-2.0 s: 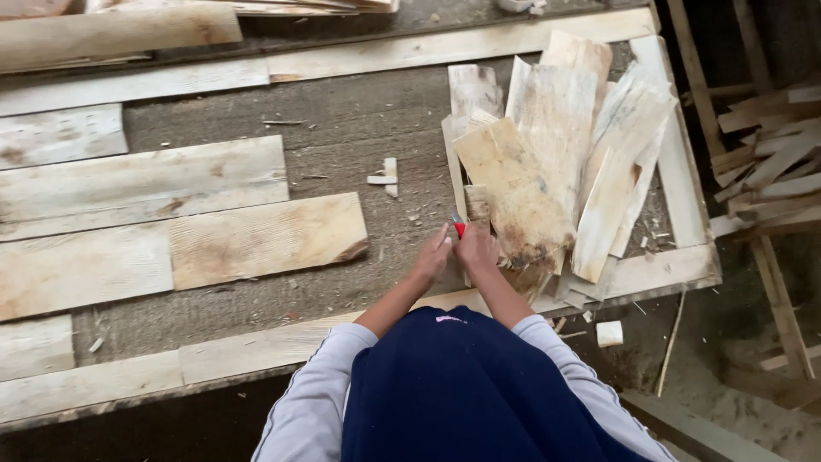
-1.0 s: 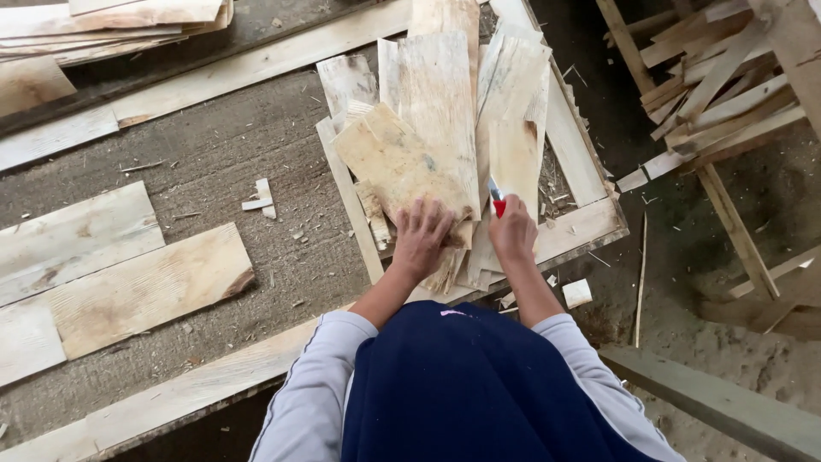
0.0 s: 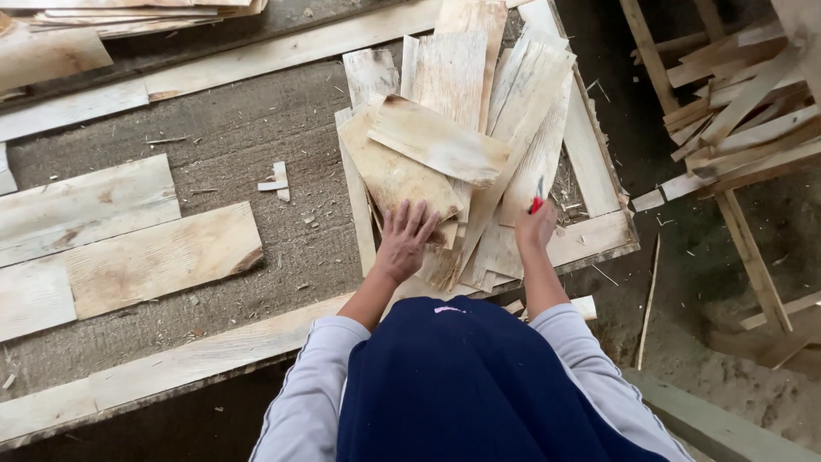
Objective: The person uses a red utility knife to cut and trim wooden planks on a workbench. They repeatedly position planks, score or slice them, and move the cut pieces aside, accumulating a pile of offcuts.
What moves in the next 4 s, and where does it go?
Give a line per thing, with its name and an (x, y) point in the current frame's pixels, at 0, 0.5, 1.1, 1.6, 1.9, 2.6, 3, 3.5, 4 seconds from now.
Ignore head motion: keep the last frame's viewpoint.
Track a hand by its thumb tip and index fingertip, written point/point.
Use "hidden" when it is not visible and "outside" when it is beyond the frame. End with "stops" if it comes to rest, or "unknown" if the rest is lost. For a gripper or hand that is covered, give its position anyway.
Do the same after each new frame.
red utility knife: (536, 203) (529, 210) (494, 221) (473, 217) (499, 212) (514, 212) (471, 157) (446, 178) (528, 164)
short cream veneer piece: (439, 141) (439, 141) (439, 141) (439, 141) (439, 141) (439, 141) (415, 141) (401, 147) (484, 155)
wide yellowish veneer piece: (398, 173) (398, 175) (397, 175) (397, 177) (399, 174) (397, 179) (400, 182) (379, 173) (459, 177)
wide whitish veneer sheet: (452, 83) (452, 83) (452, 83) (448, 82) (477, 78) (533, 131) (519, 102) stops
long tan veneer sheet: (473, 21) (473, 21) (473, 21) (480, 27) (512, 22) (588, 72) (575, 87) stops
left hand: (423, 244)/(439, 214) (425, 244)/(440, 214) (416, 241)/(434, 211) (415, 242)/(430, 213) (411, 242)/(424, 210) (378, 206)/(359, 190) (374, 200)/(357, 194) (379, 187)/(365, 184) (428, 182)/(424, 185)
right hand: (532, 204)/(536, 208) (519, 210)/(525, 215) (474, 202)/(483, 200) (450, 191)/(462, 186) (477, 190)/(492, 180) (501, 214)/(511, 200) (460, 172)/(477, 143) (421, 184)/(438, 169) (503, 180)/(525, 169)

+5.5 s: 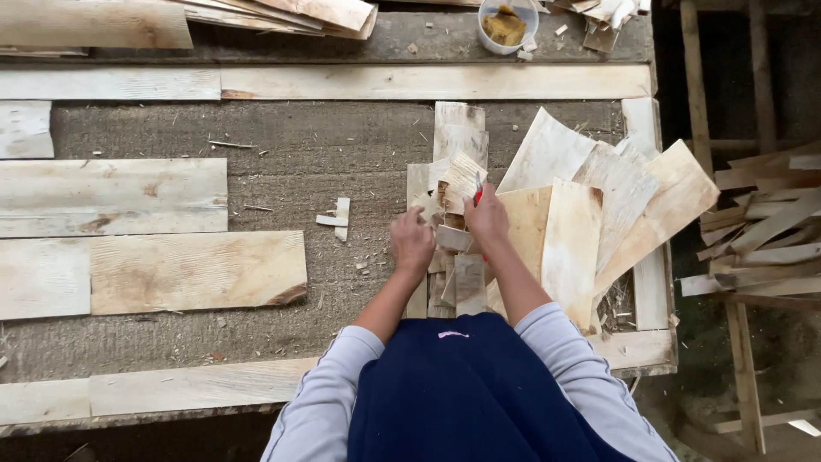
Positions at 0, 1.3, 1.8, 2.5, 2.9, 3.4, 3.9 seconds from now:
red utility knife: (478, 196) (470, 257) (494, 284) (538, 300) (507, 293) (472, 268) (452, 205)
narrow veneer strip: (417, 231) (421, 288) (458, 294) (538, 261) (528, 274) (541, 257) (541, 257)
bunch of small veneer scraps: (452, 199) (430, 222) (488, 238) (571, 269) (579, 268) stops
rough speckled veneer plank: (460, 144) (460, 144) (460, 144) (460, 144) (460, 144) (460, 144) (456, 199)
small square veneer offcut: hidden (403, 225) (434, 180) (434, 180) (434, 180) (434, 180) (428, 174)
left hand: (425, 233)/(424, 212) (426, 238)/(424, 242) (487, 277)/(476, 266) (501, 276)/(506, 265) (437, 277)/(429, 262) (439, 287)/(447, 284) (435, 262)/(440, 258)
right hand: (466, 199)/(479, 193) (448, 249)/(453, 233) (471, 270)/(485, 250) (507, 295)/(523, 272) (488, 288)/(492, 271) (455, 265)/(455, 256) (432, 196)/(439, 176)

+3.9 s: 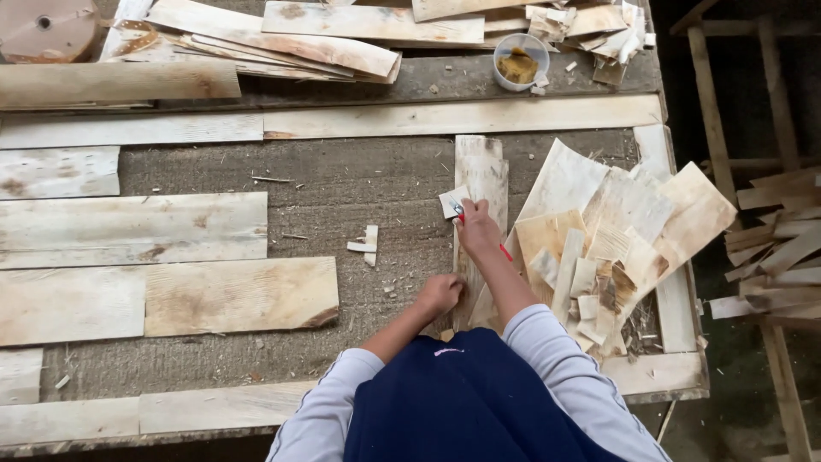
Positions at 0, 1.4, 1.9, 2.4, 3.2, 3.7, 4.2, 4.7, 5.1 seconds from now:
red utility knife: (477, 230) (501, 248) (497, 260) (594, 295) (509, 322) (481, 289) (440, 258) (466, 286) (561, 293)
rough speckled veneer plank: (482, 225) (464, 217) (430, 210) (478, 261) (389, 281) (354, 253) (298, 212) (326, 266) (466, 292)
smooth greyish veneer plank: (472, 144) (469, 177) (437, 136) (538, 238) stops
small square veneer offcut: (454, 201) (394, 300) stops
left hand: (462, 284)/(466, 281) (458, 254)/(457, 242) (432, 228)/(425, 222) (465, 266)/(463, 257) (400, 273)/(389, 265) (383, 252)/(375, 247) (348, 226)/(350, 226) (377, 256)/(380, 255) (443, 276)/(440, 266)
right hand: (458, 222)/(465, 204) (488, 237)/(491, 225) (477, 238)/(478, 234) (584, 300)/(589, 292) (492, 295)/(496, 285) (471, 262)/(480, 255) (429, 230)/(436, 222) (453, 258)/(456, 250) (536, 292)/(568, 285)

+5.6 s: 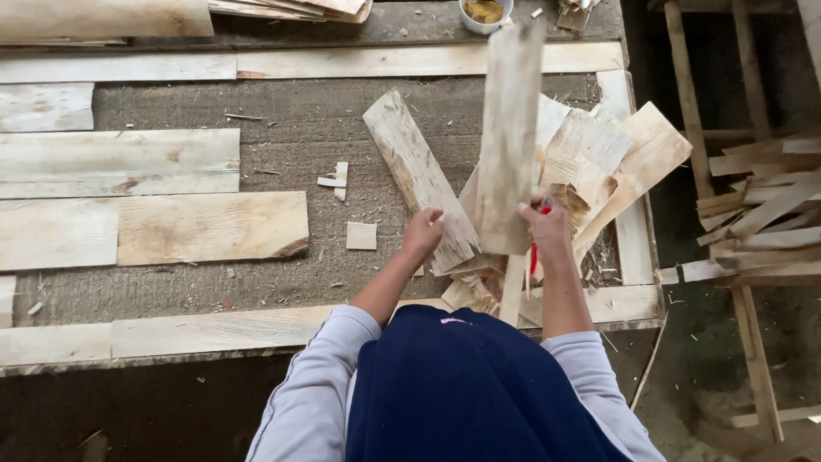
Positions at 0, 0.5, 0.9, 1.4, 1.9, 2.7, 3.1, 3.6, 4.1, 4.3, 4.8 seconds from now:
red utility knife: (538, 234) (509, 236) (475, 218) (495, 234) (451, 246) (427, 237) (423, 240) (422, 227) (425, 230) (424, 232) (425, 241)
rough speckled veneer plank: (421, 180) (355, 184) (355, 184) (480, 138) (533, 155) stops
smooth greyish veneer plank: (509, 139) (456, 116) (396, 182) (362, 215) (351, 224) (320, 208) stops
left hand: (444, 222)/(443, 214) (432, 169)/(435, 154) (361, 183)/(367, 182) (342, 194)/(345, 207) (348, 189)/(342, 200) (383, 212)/(378, 186) (396, 217)/(393, 186) stops
right hand: (520, 209)/(527, 207) (484, 219)/(490, 213) (450, 225)/(470, 211) (485, 205)/(493, 200) (437, 216)/(445, 214) (409, 212)/(427, 209) (415, 214)/(419, 223) (410, 193)/(418, 192) (407, 184)/(422, 176) (403, 185)/(417, 179) (405, 194)/(414, 194)

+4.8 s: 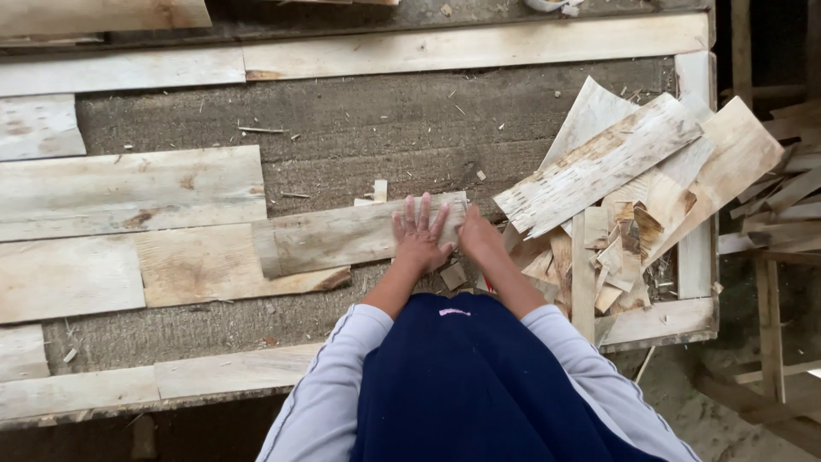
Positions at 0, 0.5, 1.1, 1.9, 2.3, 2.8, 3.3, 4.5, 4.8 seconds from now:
red utility knife: (485, 276) hidden hidden (485, 255) (491, 282) (493, 301) hidden (488, 288) (487, 285)
right hand: (461, 224)/(468, 219) (467, 255)/(476, 245) (469, 228)/(478, 215) (462, 211)/(472, 204) (468, 233)/(474, 226) (472, 257)/(478, 253) (462, 212)/(469, 205) (467, 239)/(475, 226) (465, 234)/(473, 220)

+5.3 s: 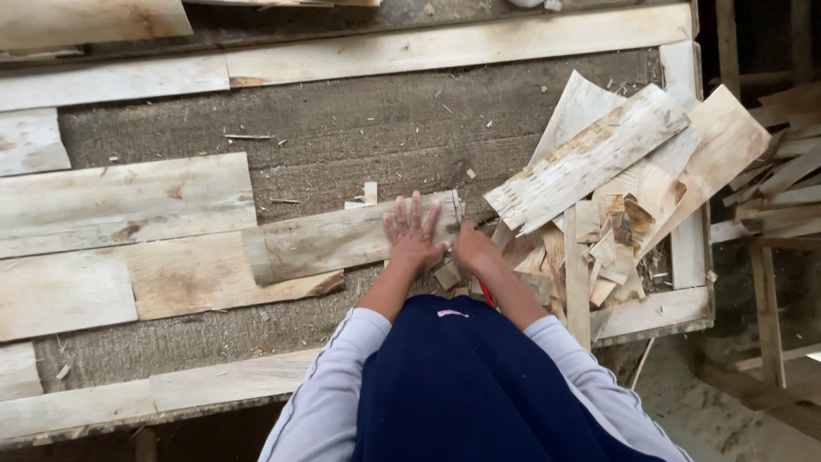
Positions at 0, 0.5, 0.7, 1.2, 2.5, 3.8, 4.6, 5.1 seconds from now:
red utility knife: (482, 285) (474, 267) (472, 257) (470, 252) (480, 296) hidden (476, 297) hidden
right hand: (461, 239)/(471, 225) (466, 267)/(472, 263) (463, 250)/(470, 250) (464, 250)/(470, 245) (459, 255)/(466, 252) (463, 263)/(472, 253) (462, 251)/(469, 246) (460, 261)/(470, 255)

